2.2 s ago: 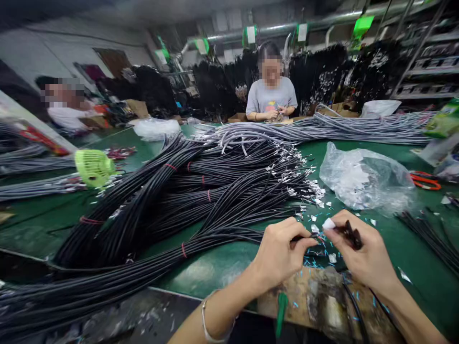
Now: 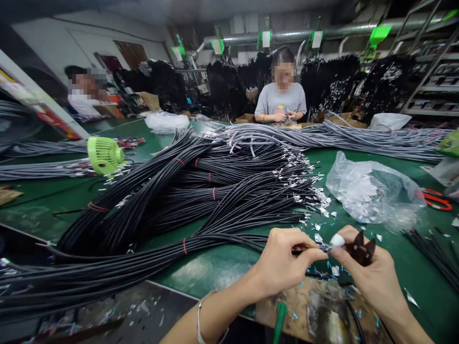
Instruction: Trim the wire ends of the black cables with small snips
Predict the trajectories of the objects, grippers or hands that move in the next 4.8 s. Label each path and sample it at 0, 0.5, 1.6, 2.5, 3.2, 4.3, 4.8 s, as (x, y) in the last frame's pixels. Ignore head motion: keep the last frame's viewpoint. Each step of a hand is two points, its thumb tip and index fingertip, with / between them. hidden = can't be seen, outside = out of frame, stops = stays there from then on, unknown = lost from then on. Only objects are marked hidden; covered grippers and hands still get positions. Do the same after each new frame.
small black snips: (360, 249) (349, 247) (359, 246) (350, 253) (353, 255) (356, 246) (351, 251)
left hand: (324, 253)/(322, 261) (326, 252)/(322, 253) (323, 246)/(327, 247) (317, 242)/(325, 241) (313, 241)/(315, 241) (324, 249)/(322, 258) (318, 242)/(314, 264)
right hand: (332, 247)/(337, 251) (328, 246)/(334, 255) (333, 241)/(330, 245) (332, 247)/(321, 238) (336, 246)/(329, 238) (337, 256)/(336, 259) (329, 244)/(334, 254)

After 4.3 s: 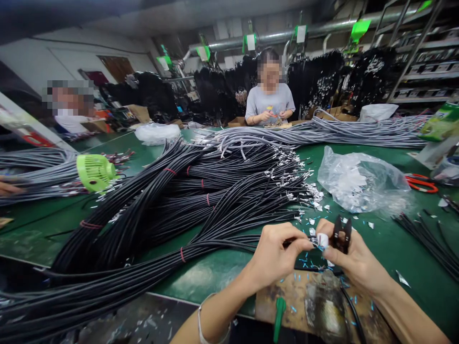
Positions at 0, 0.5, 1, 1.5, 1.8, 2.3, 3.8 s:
small black snips: (341, 235) (338, 241) (346, 237) (333, 234) (347, 233) (345, 228) (370, 226)
left hand: (312, 241)/(312, 250) (308, 235)/(306, 257) (308, 231)/(303, 254) (305, 233)/(307, 248) (306, 230)/(304, 250) (308, 231)/(303, 252) (309, 239)/(311, 252)
right hand: (323, 247)/(324, 250) (318, 236)/(324, 245) (317, 237)/(325, 238) (316, 235)/(315, 235) (322, 228)/(324, 228) (315, 232)/(319, 228) (338, 220)/(339, 215)

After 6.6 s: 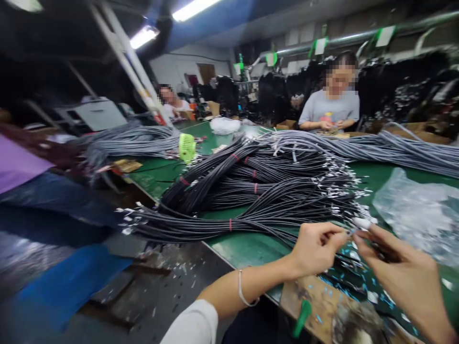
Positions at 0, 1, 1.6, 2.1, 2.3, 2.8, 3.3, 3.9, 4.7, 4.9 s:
small black snips: (382, 250) (413, 275) (410, 269) (410, 263) (413, 273) (405, 273) (400, 262) (403, 270) (405, 259) (403, 256)
black cable with stripped wire ends: (330, 236) (339, 248) (338, 251) (339, 249) (338, 245) (340, 252) (337, 245) (339, 245) hidden hidden
left hand: (351, 237)/(354, 239) (361, 253)/(359, 251) (361, 254)/(360, 253) (361, 251)/(361, 260) (360, 249)/(358, 256) (359, 256)/(361, 264) (357, 248)/(357, 262) (357, 251)/(361, 244) (326, 237)/(330, 237) (321, 229)/(325, 231)
right hand: (363, 246)/(367, 230) (376, 257)/(381, 240) (374, 257)/(374, 244) (372, 255)/(367, 241) (376, 258)/(375, 241) (372, 264)/(367, 251) (374, 255)/(366, 233) (371, 254)/(374, 242) (381, 243)/(384, 258) (382, 242)/(384, 258)

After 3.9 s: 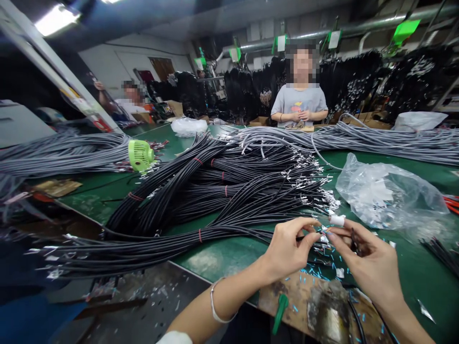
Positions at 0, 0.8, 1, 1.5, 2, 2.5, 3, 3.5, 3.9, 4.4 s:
small black snips: (354, 244) (356, 233) (354, 231) (352, 238) (352, 240) (350, 235) (351, 253) (344, 245) (344, 247) (350, 243)
black cable with stripped wire ends: hidden (293, 221) (290, 219) (308, 230) (301, 229) (298, 230) (294, 229) stops
left hand: (318, 235)/(322, 228) (295, 226)/(300, 226) (291, 219)/(295, 221) (320, 232)/(328, 217) (317, 232)/(319, 232) (311, 226)/(316, 238) (307, 222)/(313, 239) (313, 227)/(313, 228) (314, 229)/(314, 228) (314, 227)/(316, 231)
right hand: (329, 235)/(332, 223) (337, 224)/(341, 235) (337, 223)/(341, 236) (332, 229)/(330, 228) (328, 234)/(329, 230) (329, 233)/(331, 220) (331, 242)/(326, 239) (327, 238)/(323, 230) (326, 237)/(321, 235) (328, 236)/(327, 232)

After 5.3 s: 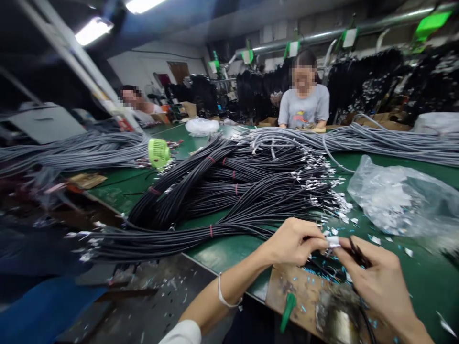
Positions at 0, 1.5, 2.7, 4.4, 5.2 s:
small black snips: (358, 254) (374, 253) (360, 245) hidden (345, 246)
left hand: (330, 246)/(329, 258) (330, 236)/(327, 248) (326, 232)/(328, 236) (330, 239)/(324, 242) (323, 233)/(320, 238)
right hand: (336, 249)/(334, 252) (348, 237)/(337, 236) (342, 234)/(339, 237) unknown

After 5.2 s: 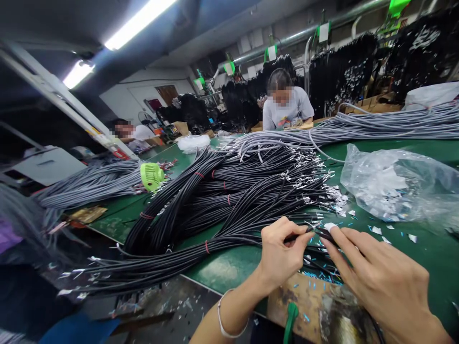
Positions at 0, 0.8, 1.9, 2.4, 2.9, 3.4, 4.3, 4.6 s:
small black snips: (334, 242) (348, 255) (341, 252) (367, 230) (348, 235) (355, 233) (335, 234) (349, 240)
black cable with stripped wire ends: (296, 234) (297, 239) (302, 240) (306, 246) hidden hidden hidden hidden
black cable with stripped wire ends: hidden hidden hidden hidden (300, 222) (305, 231) (298, 236) (297, 234)
left hand: (311, 232)/(309, 237) (316, 238)/(313, 241) (309, 234)/(314, 242) (311, 238)/(310, 248) (302, 224)/(304, 223) (309, 234)/(317, 225) (306, 233)/(312, 230) (310, 232)/(312, 219)
right hand: (332, 246)/(330, 231) (332, 247)/(328, 239) (329, 248)/(330, 252) (346, 221)/(346, 211) (335, 230)/(331, 229) (330, 231)/(329, 221) (328, 236)/(333, 225) (329, 233)/(332, 228)

